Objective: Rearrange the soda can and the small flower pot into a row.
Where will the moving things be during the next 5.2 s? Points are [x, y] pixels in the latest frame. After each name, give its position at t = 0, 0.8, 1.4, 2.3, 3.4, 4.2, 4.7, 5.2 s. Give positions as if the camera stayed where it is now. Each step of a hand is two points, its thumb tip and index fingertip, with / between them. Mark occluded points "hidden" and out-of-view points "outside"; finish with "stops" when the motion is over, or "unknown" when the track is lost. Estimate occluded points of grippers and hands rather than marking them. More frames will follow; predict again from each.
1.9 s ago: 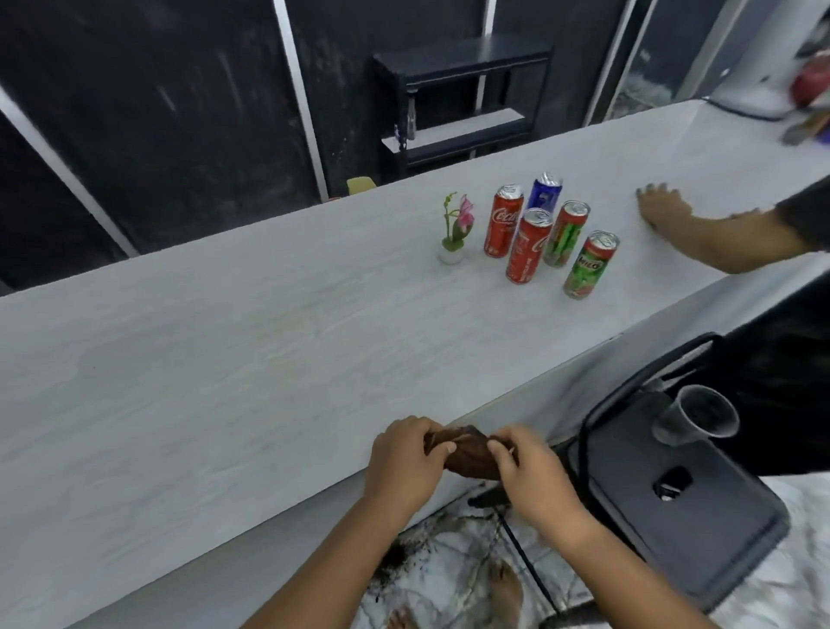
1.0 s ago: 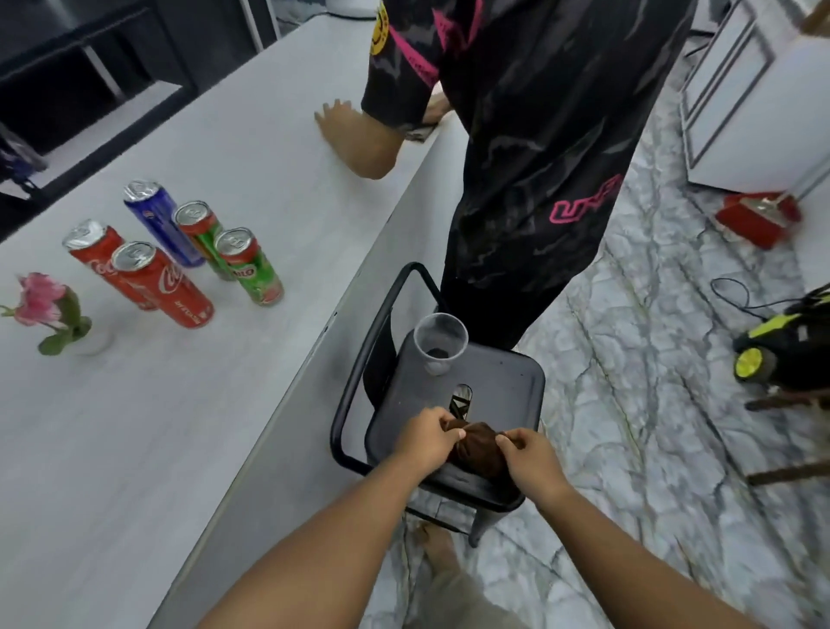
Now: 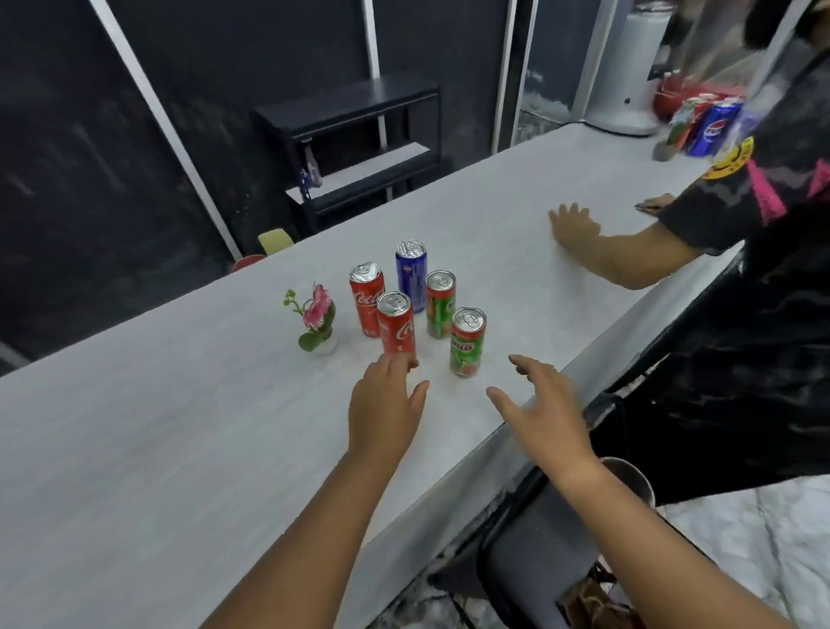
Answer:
red Coca-Cola can: [397, 327] [355, 366] [84, 518] [24, 554] stops
green Milo can: [467, 342] [423, 365] [181, 471] [116, 498] [111, 503] stops
red Coca-Cola can: [368, 300] [368, 300] [368, 300] [368, 300] [368, 300] [344, 346] [204, 439] [191, 440]
green Milo can: [440, 303] [440, 303] [440, 303] [440, 303] [440, 303] [399, 329] [249, 405] [243, 407]
left hand: [428, 380]/[412, 360] [374, 386]/[340, 365] [124, 539]/[81, 520] [51, 590]/[19, 554] [385, 359]/[350, 331] [369, 365]/[334, 348] [240, 457]/[207, 442] [228, 457]/[194, 446]
right hand: [490, 391]/[509, 360] [405, 392]/[422, 364] [175, 514]/[182, 466] [101, 547]/[129, 495] [415, 355]/[459, 323] [385, 358]/[405, 338] [245, 445]/[257, 411] [240, 445]/[256, 402]

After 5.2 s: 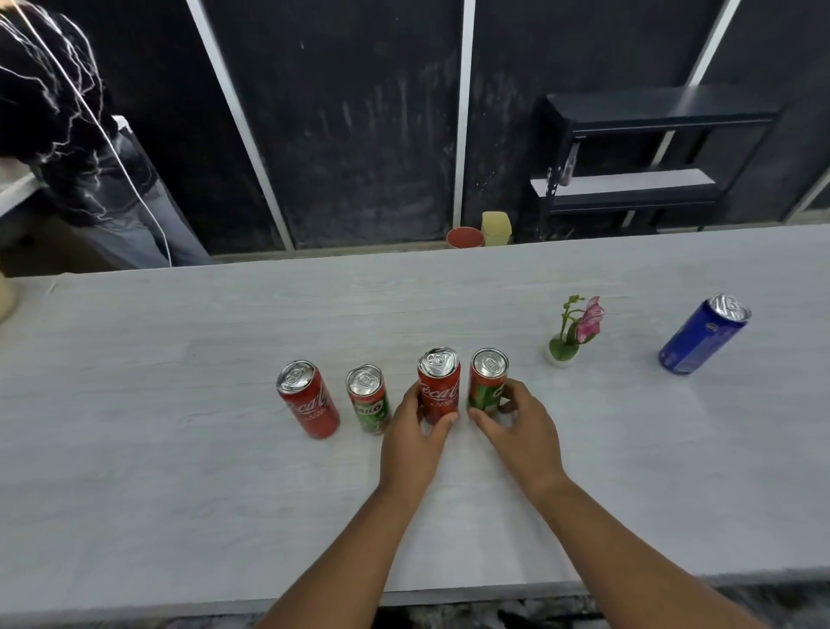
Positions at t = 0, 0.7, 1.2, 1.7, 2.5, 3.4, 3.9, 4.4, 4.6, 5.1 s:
blue Pepsi can: [703, 335] [703, 335] [704, 334] [698, 368] [380, 452] [242, 457] [237, 454] [237, 446] [229, 434] [241, 402]
left hand: [455, 415]/[430, 388] [605, 460]/[600, 409] [658, 417]/[645, 378] [613, 470]/[605, 431] [235, 512]/[238, 479] [203, 499]/[199, 470] [205, 498]/[195, 466] [268, 479]/[231, 454] [258, 470]/[228, 434] [260, 437]/[238, 403]
right hand: [470, 412]/[493, 382] [616, 432]/[663, 404] [674, 356]/[714, 343] [661, 390]/[705, 376] [358, 488]/[394, 448] [248, 504]/[260, 445] [241, 507]/[275, 457] [362, 505]/[374, 482] stops

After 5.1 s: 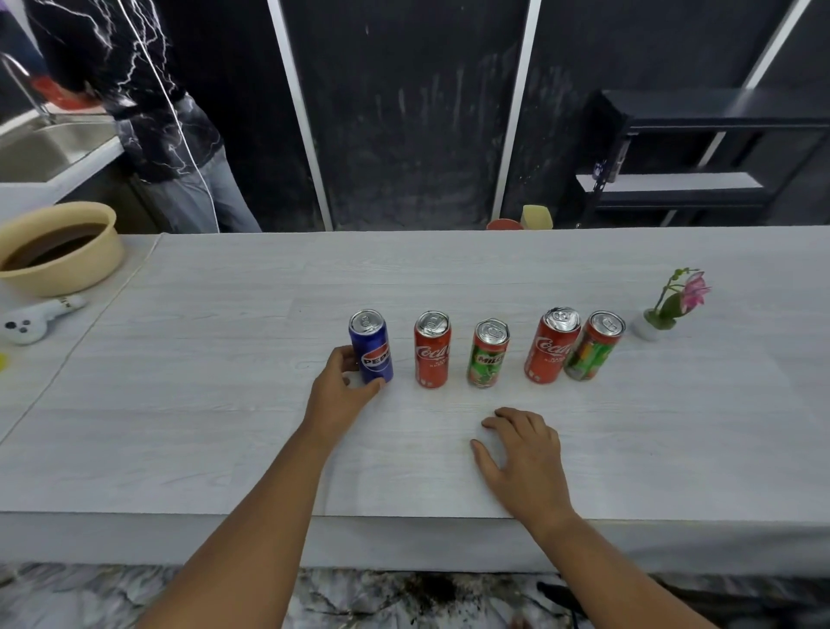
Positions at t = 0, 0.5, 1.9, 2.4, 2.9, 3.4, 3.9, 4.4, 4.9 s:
small pot with pink flower: [668, 307] [668, 307] [668, 307] [668, 307] [668, 307] [668, 307] [675, 340] [604, 413] [496, 420]
left hand: [384, 381]/[361, 351] [378, 388]/[365, 355] [437, 447]/[424, 421] [436, 446]/[423, 420] [451, 449]/[436, 423] [525, 448]/[508, 417] [525, 446]/[508, 417] [439, 453]/[424, 424] [428, 458]/[416, 426]
right hand: [479, 447]/[488, 428] [479, 446]/[488, 427] [559, 338]/[569, 296] [542, 341]/[546, 309] [643, 373]/[662, 351] [649, 338]/[664, 322] [656, 359]/[668, 358] [581, 439]/[600, 437] [479, 443]/[509, 429]

